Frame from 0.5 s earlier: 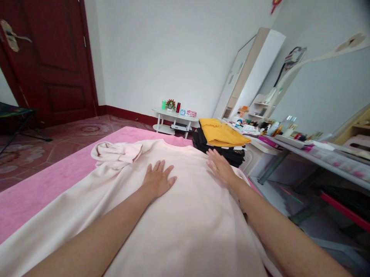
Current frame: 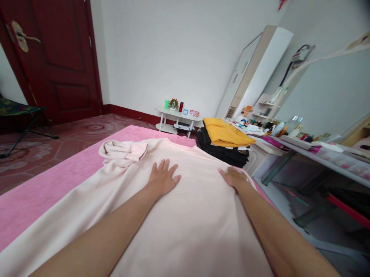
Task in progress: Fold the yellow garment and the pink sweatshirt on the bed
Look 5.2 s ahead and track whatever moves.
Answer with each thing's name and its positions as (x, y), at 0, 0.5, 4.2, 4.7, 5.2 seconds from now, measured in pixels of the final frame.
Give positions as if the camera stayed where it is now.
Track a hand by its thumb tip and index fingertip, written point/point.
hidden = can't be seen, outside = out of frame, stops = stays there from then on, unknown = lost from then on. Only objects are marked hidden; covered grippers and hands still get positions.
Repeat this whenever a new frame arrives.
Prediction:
pale pink sweatshirt: (188, 204) (181, 205) (164, 214) stops
right hand: (216, 167)/(220, 163) (182, 173)/(186, 164) unknown

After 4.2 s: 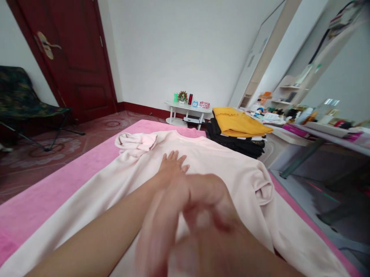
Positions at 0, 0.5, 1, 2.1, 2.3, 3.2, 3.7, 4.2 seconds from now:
pale pink sweatshirt: (194, 166) (194, 166) (194, 166) (167, 187) (168, 185) (175, 180) (172, 184) (180, 190)
left hand: (187, 166)/(185, 156) (184, 169)/(184, 155) (184, 169)/(184, 155) (135, 136)/(133, 137) (136, 131)/(132, 135) (159, 136)/(161, 131) (180, 154)/(175, 146) (177, 157)/(172, 147)

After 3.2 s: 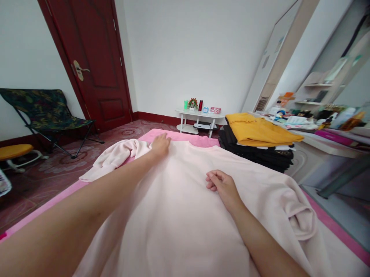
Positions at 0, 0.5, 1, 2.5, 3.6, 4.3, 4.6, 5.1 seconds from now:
pale pink sweatshirt: (188, 196) (178, 201) (186, 213) outside hidden outside outside hidden
left hand: (170, 147)/(172, 141) (192, 167)/(187, 157) (189, 171)/(183, 158) outside (166, 118)/(174, 99) (90, 241)/(100, 216) (73, 250)/(95, 228) outside
right hand: (209, 173)/(208, 177) (202, 179)/(201, 170) (213, 168)/(219, 161) outside (187, 221)/(181, 212) (195, 186)/(195, 173) (197, 173)/(202, 178) (242, 155)/(242, 153)

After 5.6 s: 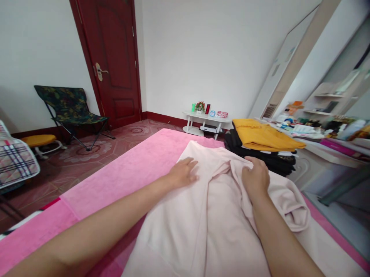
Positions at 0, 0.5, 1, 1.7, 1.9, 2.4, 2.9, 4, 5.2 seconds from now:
pale pink sweatshirt: (214, 200) (205, 190) (204, 200) (211, 207) (220, 223) (229, 221) (225, 225) (201, 219) (206, 221)
left hand: (200, 180)/(199, 167) (197, 178)/(196, 167) (196, 178)/(195, 167) (197, 182)/(196, 170) (197, 185)/(195, 172) (197, 185)/(197, 174) (197, 185)/(200, 175) (174, 178)/(179, 164) outside/(175, 244)
right hand: (244, 168)/(244, 159) (195, 151)/(194, 147) (191, 157)/(194, 151) (217, 264)/(185, 248) (249, 210)/(244, 196) (309, 186)/(298, 188) (290, 149)/(286, 155) (211, 201)/(203, 201) (221, 179)/(222, 173)

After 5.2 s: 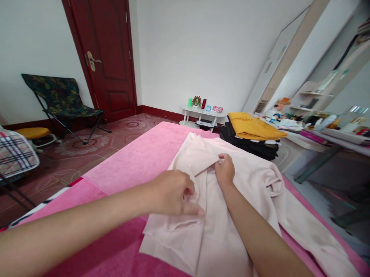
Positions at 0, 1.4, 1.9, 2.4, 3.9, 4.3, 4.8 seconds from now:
pale pink sweatshirt: (208, 189) (214, 188) (221, 189) (220, 191) (211, 186) (205, 173) (196, 178)
left hand: (201, 212)/(188, 200) (211, 168)/(209, 158) (211, 169)/(209, 159) (209, 168)/(210, 162) (200, 132)/(206, 134) (195, 119)/(197, 122) (212, 155)/(215, 149)
right hand: (219, 161)/(219, 156) (215, 165)/(214, 158) (263, 172)/(261, 171) (326, 178)/(331, 183) unknown

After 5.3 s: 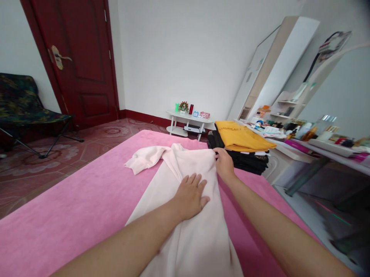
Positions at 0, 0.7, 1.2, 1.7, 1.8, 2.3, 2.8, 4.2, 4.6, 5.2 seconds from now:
pale pink sweatshirt: (179, 189) (178, 188) (177, 188) (185, 227) (187, 231) (184, 233) (182, 249) (173, 207) (175, 213) (189, 237)
right hand: (220, 160)/(212, 151) (207, 160)/(209, 160) (195, 160)/(199, 155) (208, 186)/(206, 178) (217, 207)/(212, 191) outside outside (191, 186)/(193, 175) (202, 179)/(199, 175) (227, 177)/(217, 177)

